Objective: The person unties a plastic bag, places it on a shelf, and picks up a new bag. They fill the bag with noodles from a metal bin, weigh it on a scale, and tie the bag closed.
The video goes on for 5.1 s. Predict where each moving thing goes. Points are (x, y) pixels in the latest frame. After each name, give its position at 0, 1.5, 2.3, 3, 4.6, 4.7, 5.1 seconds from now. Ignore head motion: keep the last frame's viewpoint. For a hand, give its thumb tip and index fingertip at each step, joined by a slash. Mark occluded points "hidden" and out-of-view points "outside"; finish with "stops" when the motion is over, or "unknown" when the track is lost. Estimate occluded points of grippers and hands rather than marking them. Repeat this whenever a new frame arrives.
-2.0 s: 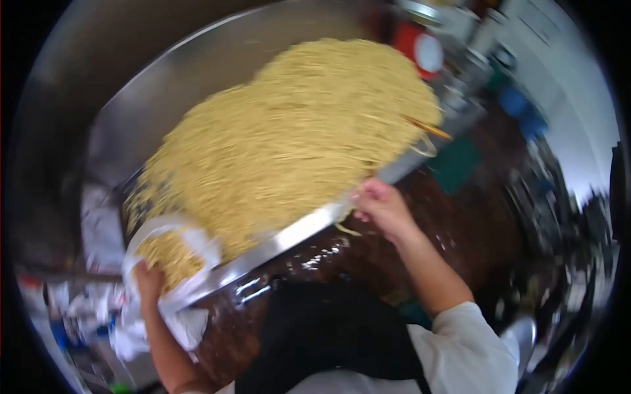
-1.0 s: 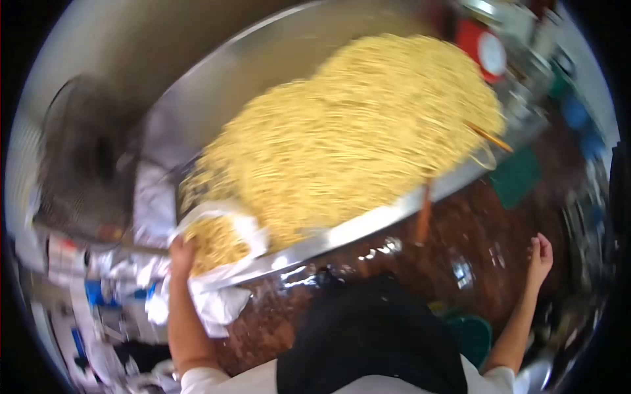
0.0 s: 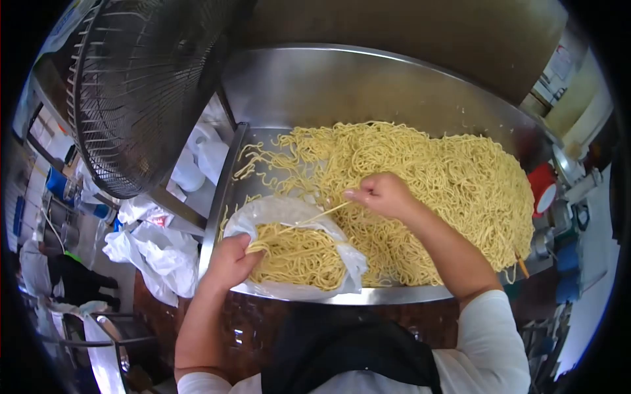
white plastic bag of noodles: (294, 250) (291, 246) (297, 251) (286, 245) (255, 228) (271, 238) (300, 260)
left hand: (259, 252)/(254, 247) (262, 240)/(254, 232) (262, 240)/(252, 225) (262, 245)/(255, 233) (229, 213)/(227, 199) (231, 215)/(227, 208) (223, 258)/(229, 252)
right hand: (342, 202)/(367, 204) (296, 158)/(298, 157) (424, 142)/(419, 135) (287, 140)/(286, 141) outside (513, 384)/(514, 384) (470, 247)/(470, 233)

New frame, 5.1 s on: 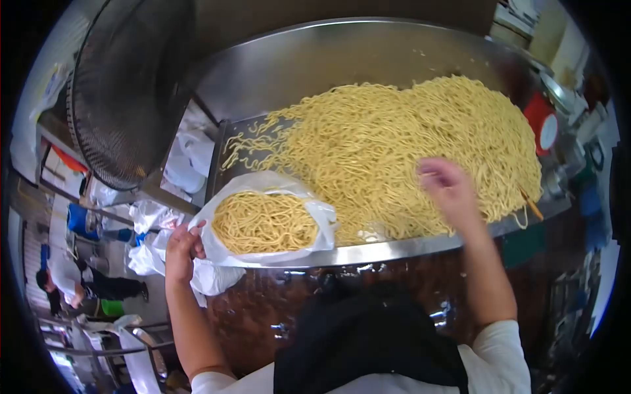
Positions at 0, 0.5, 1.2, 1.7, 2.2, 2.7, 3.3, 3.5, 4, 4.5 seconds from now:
white plastic bag of noodles: (264, 221) (269, 219) (278, 217) (265, 219) (280, 216) (496, 195) (570, 90) (559, 78) (566, 90) (565, 87)
left hand: (194, 224)/(202, 221) (185, 220)/(201, 205) (197, 210)/(218, 190) (240, 220)/(244, 214) (257, 187)/(263, 198) unknown
right hand: (430, 178)/(427, 163) (272, 204)/(274, 194) (309, 215)/(323, 207) (424, 236)/(427, 221) (544, 255)/(541, 250) (553, 206)/(531, 198) (597, 115)/(588, 106) (587, 100)/(578, 95) (591, 124)/(584, 117) (532, 204)/(526, 211)

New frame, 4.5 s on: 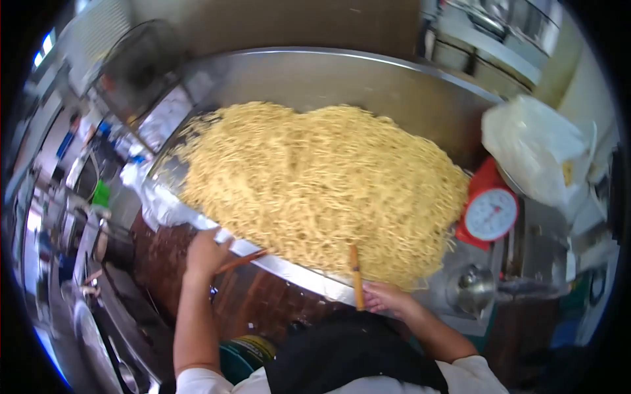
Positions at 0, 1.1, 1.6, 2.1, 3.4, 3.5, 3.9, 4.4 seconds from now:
long light bamboo chopstick: (357, 278) (203, 205) (215, 174) (244, 250) (206, 153) (202, 155) (180, 155) (241, 139)
long dark bamboo chopstick: (242, 261) (222, 197) (252, 219) (277, 290) (240, 183) (233, 189) (211, 191) (275, 171)
large pile of yellow noodles: (320, 192) (249, 166) (291, 171) (260, 166) (241, 161) (241, 161) (229, 151) (246, 165)
left hand: (234, 237)/(222, 226) (196, 216)/(194, 201) (242, 158)/(246, 156) (195, 169)/(196, 162) (195, 163)/(199, 151) (191, 177)/(195, 166) (194, 127)/(196, 125) (219, 158)/(234, 153)
right hand: (364, 283)/(361, 288) (203, 188)/(192, 191) (229, 178)/(228, 176) (209, 286)/(239, 286) (191, 172)/(211, 159) (186, 170)/(206, 161) (178, 166)/(193, 160) (237, 156)/(249, 153)

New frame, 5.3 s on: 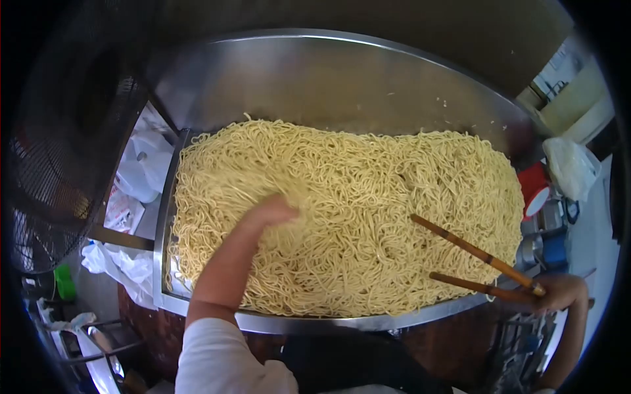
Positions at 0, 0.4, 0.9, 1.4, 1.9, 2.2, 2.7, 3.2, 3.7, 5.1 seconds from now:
long light bamboo chopstick: (478, 254) (479, 268) (488, 257) (429, 263) (436, 285) (517, 270) (475, 253) (485, 261) (548, 255) (568, 236)
long dark bamboo chopstick: (481, 288) (473, 294) (474, 277) (426, 277) (426, 294) (501, 306) (467, 264) (476, 274) (540, 260) (566, 242)
large pile of yellow noodles: (345, 219) (353, 219) (358, 222) (350, 224) (437, 224) (418, 216) (516, 231) (487, 228) (494, 225) (448, 220)
left hand: (288, 204)/(275, 195) (263, 186)/(253, 178) (326, 217)/(321, 194) (241, 251)/(233, 236) (391, 167)/(378, 151) (440, 207)/(420, 190) (497, 96)/(486, 89) (439, 168)/(415, 136) (497, 223)/(478, 209) (466, 180)/(456, 166)
right hand: (530, 307)/(528, 298) (551, 309)/(548, 298) (566, 301)/(566, 289) (485, 302)/(479, 288) (486, 328)/(479, 315) (551, 316)/(548, 301) (515, 271)/(503, 254) (524, 287)/(513, 273) (567, 282)/(564, 268) (585, 264)/(582, 251)

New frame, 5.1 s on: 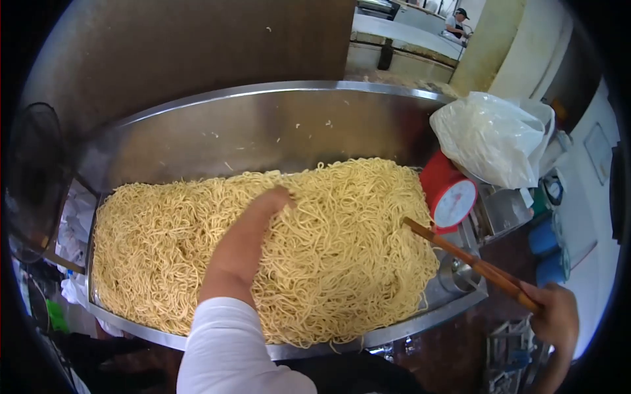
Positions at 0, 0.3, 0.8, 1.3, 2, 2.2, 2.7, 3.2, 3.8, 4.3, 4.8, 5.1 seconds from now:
long light bamboo chopstick: (473, 263) (381, 244) (417, 265) (350, 254) (365, 297) (371, 300) (375, 305) stops
long dark bamboo chopstick: (477, 272) (377, 248) (434, 278) (354, 245) (366, 292) (373, 298) (382, 307) stops
large pile of yellow noodles: (271, 254) (266, 263) (260, 253) (274, 256) (259, 243) stops
handful of yellow noodles: hidden hidden hidden hidden hidden hidden hidden (508, 126) (523, 95) (529, 36) outside (516, 51)
left hand: (288, 205)/(283, 191) (278, 225)/(274, 223) (261, 207)/(254, 204) (255, 214)/(247, 191) (273, 321)/(254, 304) (315, 354)/(307, 332) (371, 281)/(368, 251) (512, 134)/(504, 123) (524, 112)/(522, 106) outside unknown
right hand: (532, 306)/(522, 282) (420, 266)/(401, 241) (493, 313)/(476, 283) (399, 281)/(376, 254) (387, 322)/(387, 298) (403, 316)/(407, 295) (543, 207)/(539, 202) (511, 129)/(507, 126) (532, 94)/(527, 87) (522, 103)/(518, 98) (507, 86)/(502, 87) (521, 100)/(516, 103)

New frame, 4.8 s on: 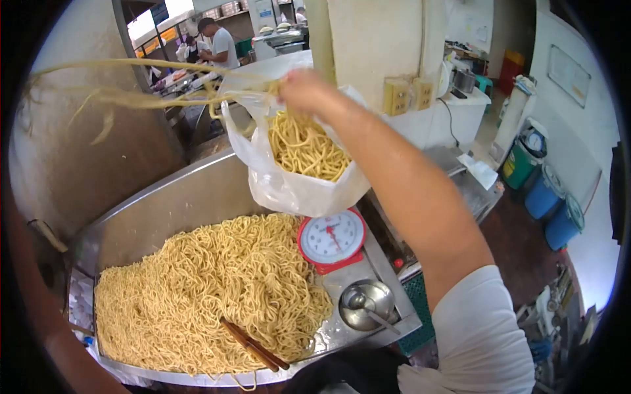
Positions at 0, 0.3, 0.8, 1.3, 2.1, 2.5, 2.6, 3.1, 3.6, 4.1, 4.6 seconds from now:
handful of yellow noodles: (108, 94) (82, 183) (144, 184) (97, 217) (52, 260) (62, 265) (56, 276) (80, 220) (88, 254) (115, 272) hidden
right hand: (278, 91)/(282, 94) (260, 107)/(265, 112) (259, 142)/(265, 133) unknown

